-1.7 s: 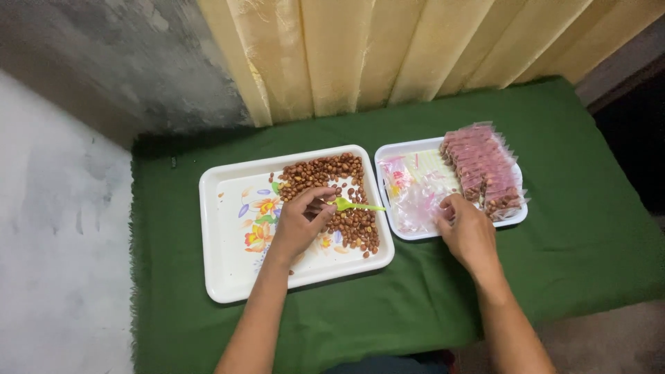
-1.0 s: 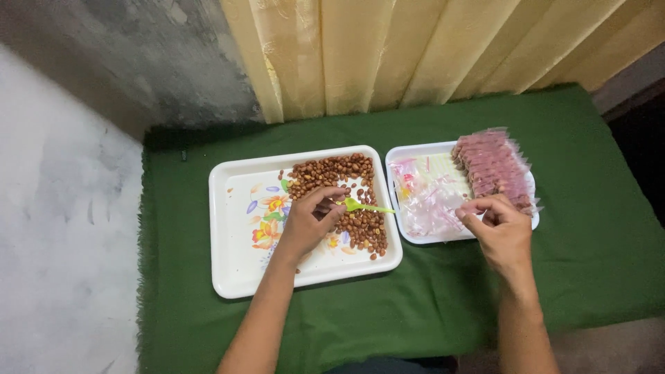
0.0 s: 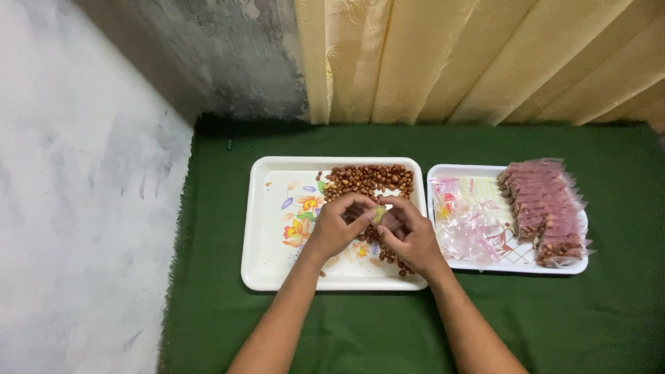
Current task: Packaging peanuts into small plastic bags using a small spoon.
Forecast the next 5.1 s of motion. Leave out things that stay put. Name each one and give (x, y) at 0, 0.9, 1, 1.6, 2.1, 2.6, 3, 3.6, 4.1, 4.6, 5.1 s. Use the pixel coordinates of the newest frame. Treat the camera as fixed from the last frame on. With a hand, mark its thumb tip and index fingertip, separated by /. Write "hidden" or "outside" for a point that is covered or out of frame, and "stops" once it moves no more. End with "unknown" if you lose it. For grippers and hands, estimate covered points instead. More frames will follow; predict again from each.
small green plastic spoon: (378, 214) (378, 214) (378, 214) (378, 214) (378, 214) (378, 214) (378, 214) (378, 214) (378, 214) (388, 217) (367, 237)
small clear pinkish plastic bag: (377, 212) (379, 211) (378, 212) (375, 223) (369, 219) (381, 209) (371, 219) (376, 217) (370, 217) (359, 202) (348, 196)
left hand: (377, 213)/(374, 207) (371, 212)/(372, 202) (374, 217)/(376, 191) (388, 240)/(390, 212) (388, 226)/(382, 206) (380, 218)/(375, 192) (387, 225)/(386, 201) (392, 233)/(389, 196) (387, 225)/(381, 197) (376, 210)/(365, 184) (365, 198)/(354, 177)
right hand: (379, 228)/(379, 199) (392, 214)/(397, 191) (392, 215)/(397, 190) (385, 222)/(391, 200) (384, 223)/(382, 216) (397, 210)/(395, 216) (382, 220)/(381, 218) (389, 218)/(381, 220) (388, 219)/(381, 205) (398, 225)/(399, 218) (377, 243)/(377, 246)

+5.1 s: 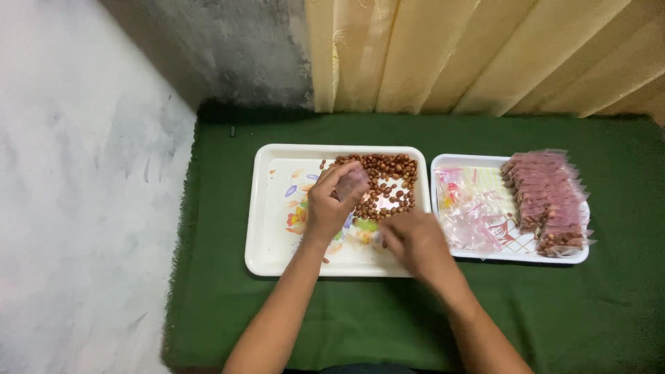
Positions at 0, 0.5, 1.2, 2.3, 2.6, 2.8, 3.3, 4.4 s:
small green plastic spoon: (371, 225) (365, 230) (414, 247) (390, 244) (401, 238) (404, 232) (401, 223) (414, 213)
small clear pinkish plastic bag: (353, 183) (349, 182) (357, 186) (359, 188) (359, 189) (360, 188) (361, 189) (371, 200)
left hand: (370, 185)/(359, 164) (368, 184)/(357, 163) (374, 189)/(365, 169) (374, 189)/(368, 172) (374, 189)/(369, 172) (375, 189)/(369, 172) (377, 193)/(371, 175) (387, 214)/(384, 185)
right hand: (380, 231)/(381, 234) (380, 239)/(376, 238) (425, 246)/(421, 242) (399, 246)/(392, 242) (411, 247)/(408, 240) (412, 241)/(409, 237) (407, 233)/(405, 227) (420, 223)/(420, 217)

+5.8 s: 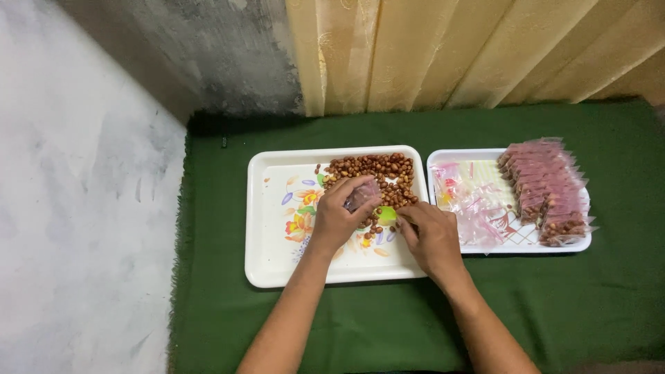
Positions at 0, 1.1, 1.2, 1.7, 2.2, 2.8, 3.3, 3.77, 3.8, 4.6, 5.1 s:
small green plastic spoon: (391, 214) (406, 193) (410, 197) (387, 207) (383, 213) (376, 212) (384, 203) (398, 194) (396, 194) (403, 218) (384, 208)
small clear pinkish plastic bag: (363, 195) (367, 197) (358, 190) (359, 190) (359, 191) (357, 190) (352, 186) (370, 199) (369, 199) (338, 179) (353, 187)
left hand: (381, 201)/(371, 179) (385, 206)/(376, 179) (375, 197)/(365, 173) (377, 196)/(367, 173) (376, 194)/(366, 173) (373, 191)/(365, 171) (368, 187)/(358, 169) (389, 206)/(383, 179) (390, 207)/(384, 180) (354, 181)/(342, 165) (371, 193)/(359, 170)
right hand: (400, 221)/(398, 215) (422, 198)/(415, 194) (426, 203)/(419, 199) (399, 214)/(394, 207) (396, 220)/(391, 213) (385, 215)/(381, 211) (394, 209)/(387, 203) (414, 199)/(406, 195) (412, 199)/(404, 195) (414, 224)/(410, 218) (397, 215)/(390, 209)

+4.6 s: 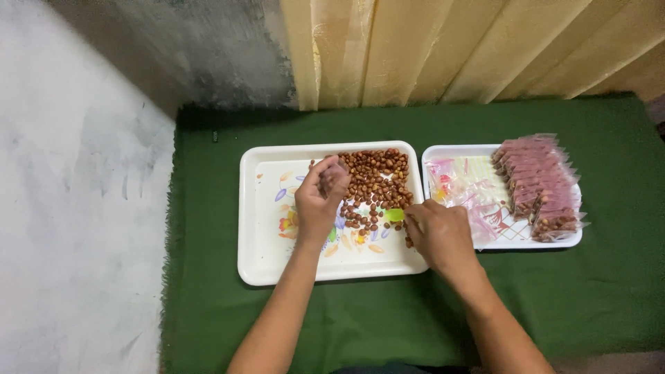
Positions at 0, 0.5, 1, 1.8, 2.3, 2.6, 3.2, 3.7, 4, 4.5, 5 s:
small green plastic spoon: (398, 215) (379, 205) (386, 203) (396, 192) (392, 206) (378, 204) (391, 195) (390, 192) (390, 192) stops
small clear pinkish plastic bag: (332, 177) (348, 185) (350, 187) (363, 196) (319, 174) (329, 177) (347, 183) (360, 194) (361, 195) (363, 195) (349, 188)
left hand: (348, 178)/(336, 162) (366, 190)/(354, 167) (369, 192)/(357, 168) (381, 205)/(376, 177) (334, 171)/(321, 156) (349, 176)/(335, 159) (367, 190)/(351, 163) (380, 206)/(373, 175) (381, 204)/(378, 176) (376, 199)/(379, 174) (363, 190)/(345, 156)
right hand: (409, 221)/(405, 215) (391, 212)/(385, 206) (396, 209)/(392, 203) (412, 199)/(405, 194) (409, 214)/(400, 205) (391, 210)/(385, 203) (403, 200)/(396, 194) stops

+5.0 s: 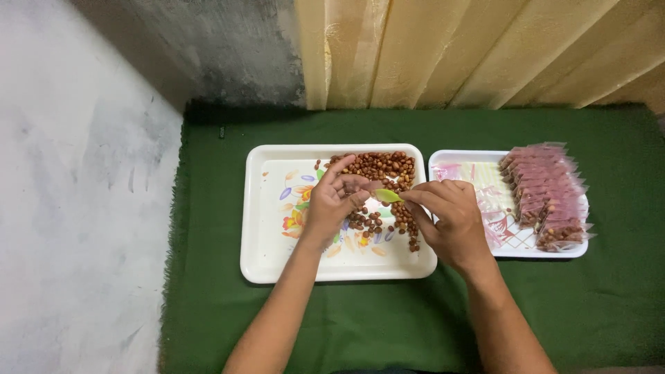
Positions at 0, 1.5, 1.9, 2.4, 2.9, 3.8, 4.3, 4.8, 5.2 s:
small green plastic spoon: (392, 196) (398, 195) (388, 205) (382, 186) (373, 187) (385, 183) (400, 181) (372, 187) (390, 183)
small clear pinkish plastic bag: (355, 190) (353, 186) (349, 180) (349, 181) (345, 180) (360, 190) (350, 183) (346, 182) (345, 182)
left hand: (370, 193)/(353, 157) (363, 189)/(357, 167) (369, 198)/(353, 161) (371, 195)/(354, 163) (369, 191)/(351, 162) (380, 199)/(368, 167) (371, 190)/(357, 166) (366, 184)/(353, 164) (366, 185)/(351, 164)
right hand: (409, 202)/(401, 198) (416, 201)/(407, 197) (403, 211)/(398, 204) (394, 190)/(390, 188) (383, 194)/(379, 188) (399, 191)/(394, 186) (416, 188)/(410, 183) (379, 194)/(377, 191) (402, 190)/(397, 185)

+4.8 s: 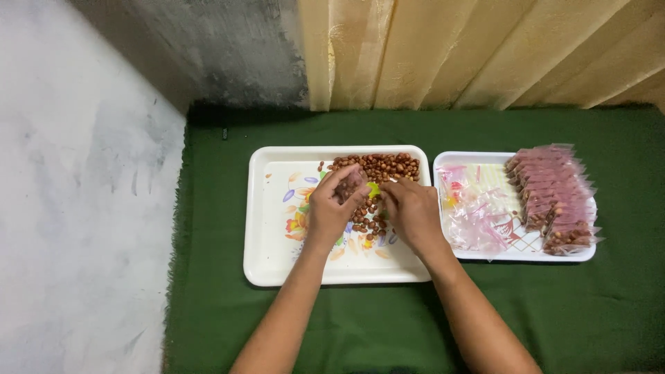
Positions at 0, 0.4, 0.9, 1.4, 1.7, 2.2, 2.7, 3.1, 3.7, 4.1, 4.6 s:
small green plastic spoon: (375, 189) (393, 185) (393, 183) (400, 183) (387, 178) (392, 180) (388, 185) (401, 179) (392, 213) stops
small clear pinkish plastic bag: (349, 184) (348, 184) (362, 192) (342, 181) (343, 182) (346, 183) (361, 194) (359, 190) (365, 188) (375, 199) (373, 203)
left hand: (369, 186)/(356, 165) (369, 188)/(353, 165) (380, 200)/(368, 173) (361, 182)/(350, 166) (364, 185)/(353, 167) (366, 186)/(354, 167) (380, 200)/(370, 172) (377, 197)/(365, 171) (378, 203)/(370, 173) (387, 212)/(384, 185) (383, 198)/(383, 194)
right hand: (382, 195)/(380, 193) (405, 192)/(401, 186) (409, 192)/(401, 186) (412, 189)/(409, 185) (397, 180)/(395, 178) (404, 182)/(398, 175) (405, 191)/(398, 186) (418, 187)/(411, 179) (404, 209)/(402, 199) (392, 202)/(395, 187) (382, 207)/(384, 203)

